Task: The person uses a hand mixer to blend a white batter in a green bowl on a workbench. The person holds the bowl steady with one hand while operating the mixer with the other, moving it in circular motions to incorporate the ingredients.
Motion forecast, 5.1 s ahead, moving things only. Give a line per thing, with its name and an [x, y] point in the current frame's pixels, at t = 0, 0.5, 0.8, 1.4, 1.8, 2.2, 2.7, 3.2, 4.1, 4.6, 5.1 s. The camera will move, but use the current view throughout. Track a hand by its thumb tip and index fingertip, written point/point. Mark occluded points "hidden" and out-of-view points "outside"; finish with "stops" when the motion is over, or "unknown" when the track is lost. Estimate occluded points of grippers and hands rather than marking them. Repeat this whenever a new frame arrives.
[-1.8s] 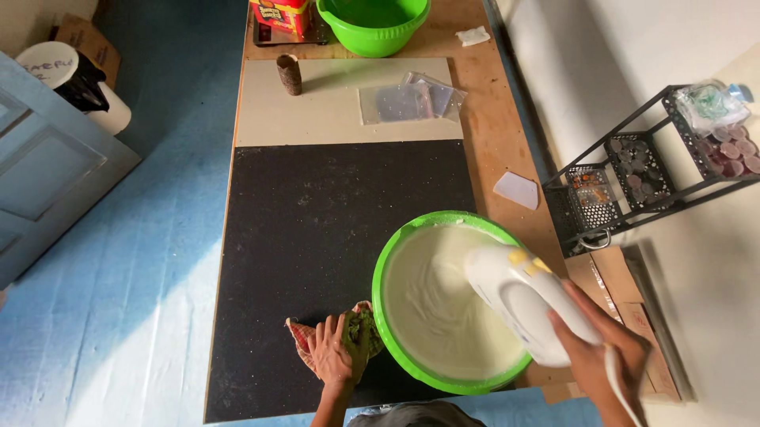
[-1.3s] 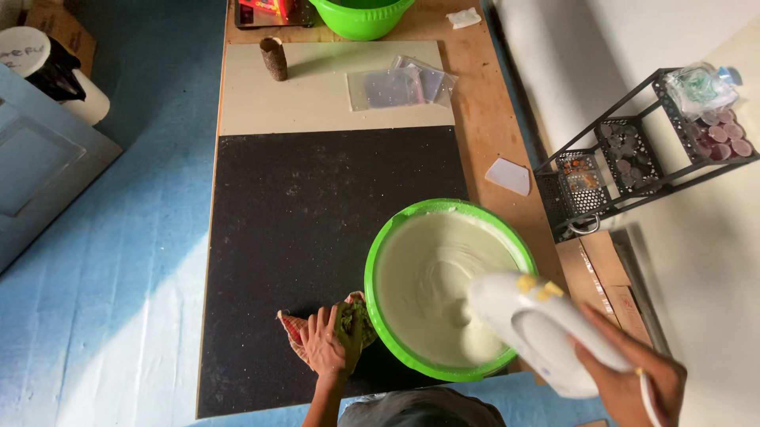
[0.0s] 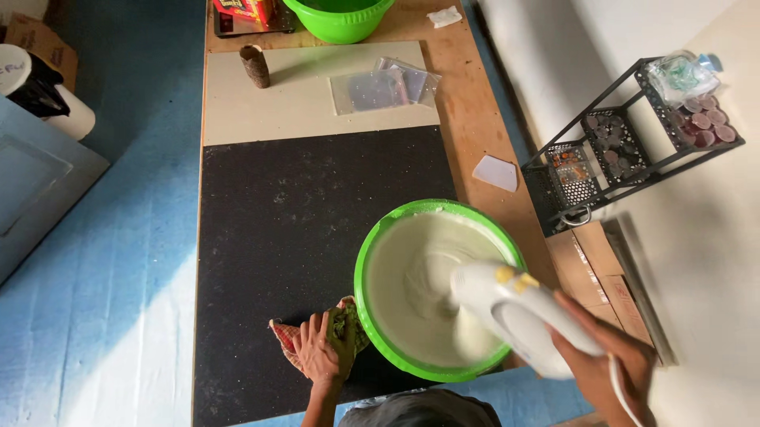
white electric hand mixer: [525, 318] [521, 341] [491, 275] [494, 273] [529, 332] [464, 311] [482, 264] [532, 349] [500, 274] [527, 310] [513, 331]
right hand: [555, 330]/[563, 296] [551, 364]/[560, 319] [515, 289]/[533, 257] [518, 287]/[536, 254] [561, 351]/[570, 308] [494, 329]/[500, 294] [507, 275]/[525, 245] [561, 370]/[576, 329] [527, 289]/[547, 257] [555, 324]/[566, 291] [545, 349]/[553, 307]

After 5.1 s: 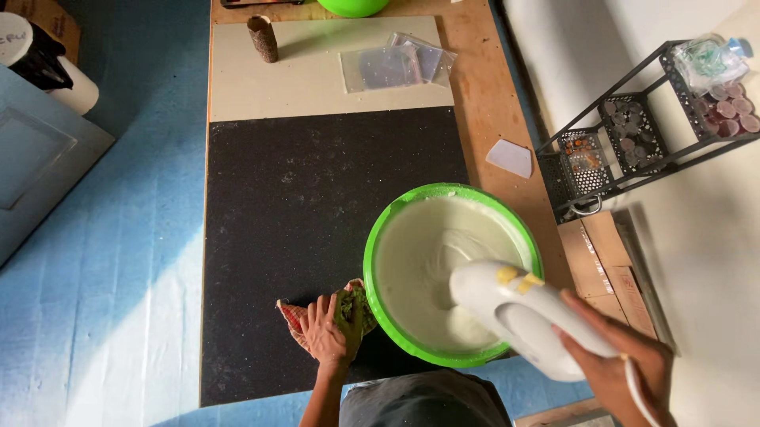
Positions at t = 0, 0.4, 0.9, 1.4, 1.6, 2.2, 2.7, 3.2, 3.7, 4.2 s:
white electric hand mixer: [527, 318] [477, 298] [490, 263] [520, 267] [478, 288] [476, 284] [500, 259] [538, 278] [542, 321] [501, 325]
right hand: [560, 337]/[571, 295] [506, 317]/[516, 281] [514, 282]/[532, 250] [547, 280]/[569, 252] [504, 307]/[521, 271] [505, 303]/[522, 269] [525, 277]/[546, 247] [565, 286]/[585, 257] [574, 336]/[584, 295] [535, 343]/[539, 305]

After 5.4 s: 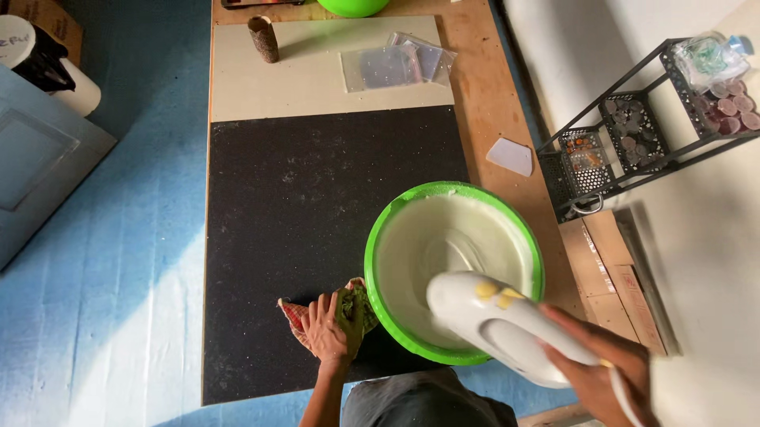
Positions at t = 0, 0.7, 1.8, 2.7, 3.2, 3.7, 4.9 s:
white electric hand mixer: [506, 326] [538, 315] [494, 321] [520, 260] [536, 288] [542, 318] [546, 310]
right hand: [543, 346]/[547, 308] [572, 331]/[586, 296] [530, 343]/[532, 307] [545, 276]/[566, 248] [559, 296]/[572, 269] [572, 333]/[583, 292] [571, 319]/[585, 283]

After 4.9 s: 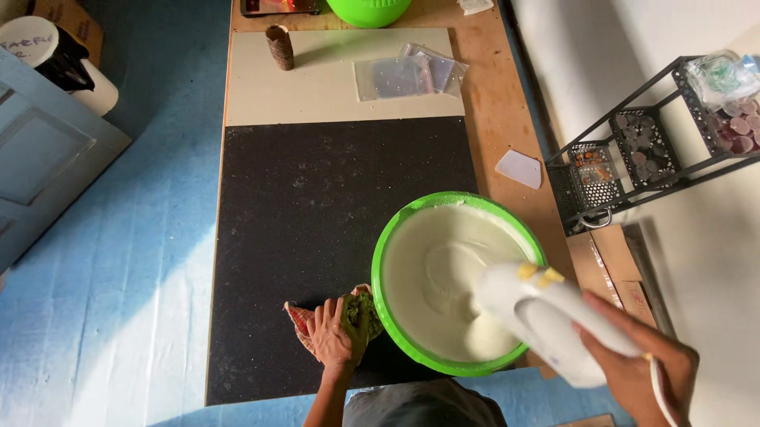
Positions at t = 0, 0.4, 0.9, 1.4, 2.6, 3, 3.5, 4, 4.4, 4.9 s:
white electric hand mixer: [552, 321] [483, 321] [474, 296] [479, 268] [479, 270] [554, 299] [479, 293] [531, 332] [530, 307] [506, 290]
left hand: [362, 310]/[348, 300] [363, 312]/[348, 302] [364, 315]/[346, 300] [363, 312]/[342, 295] [361, 315]/[342, 296] [363, 315]/[343, 298] [388, 302]/[369, 276] [515, 318]/[526, 282] [508, 286]/[516, 249] [451, 303]/[444, 238]
right hand: [578, 331]/[592, 296] [516, 340]/[520, 306] [504, 316]/[518, 282] [508, 292]/[531, 258] [508, 292]/[528, 258] [581, 306]/[604, 279] [502, 324]/[519, 283] [545, 395]/[632, 341] outside [504, 288]/[511, 244]

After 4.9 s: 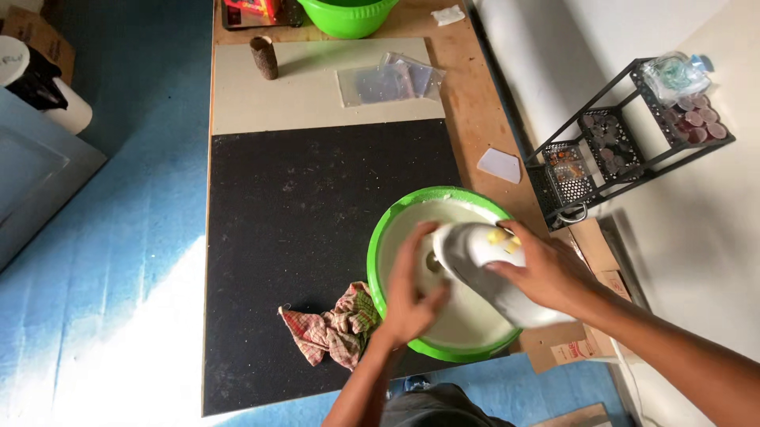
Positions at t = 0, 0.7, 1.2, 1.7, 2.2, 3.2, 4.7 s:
white electric hand mixer: [496, 270] [486, 252] [511, 251] [528, 261] [537, 267] [542, 295] [495, 296]
left hand: [446, 282]/[436, 221] [370, 323]/[353, 300] stops
right hand: [494, 268]/[498, 228] [476, 259]/[482, 214] [502, 256]/[505, 208] [517, 265]/[514, 215] [527, 270]/[521, 223] [539, 304]/[526, 249] [499, 312]/[480, 253]

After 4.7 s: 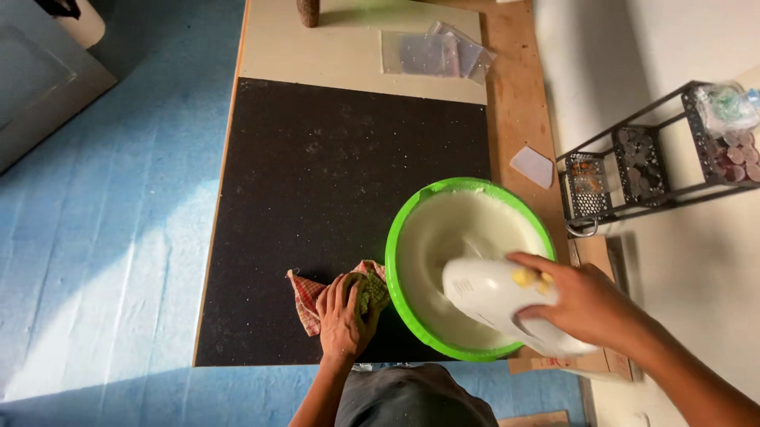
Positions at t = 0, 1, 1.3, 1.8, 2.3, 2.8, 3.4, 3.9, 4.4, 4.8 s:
white electric hand mixer: [517, 304] [504, 265] [561, 278] [563, 283] [570, 305] [556, 309] [573, 301] [565, 310] [560, 318] [491, 287]
right hand: [518, 321]/[508, 257] [511, 289]/[509, 227] [551, 288]/[550, 231] [553, 292]/[547, 237] [565, 316]/[553, 256] [556, 324]/[539, 264] [569, 310]/[553, 250] [560, 322]/[551, 263] [562, 333]/[550, 270] [496, 309]/[493, 243]

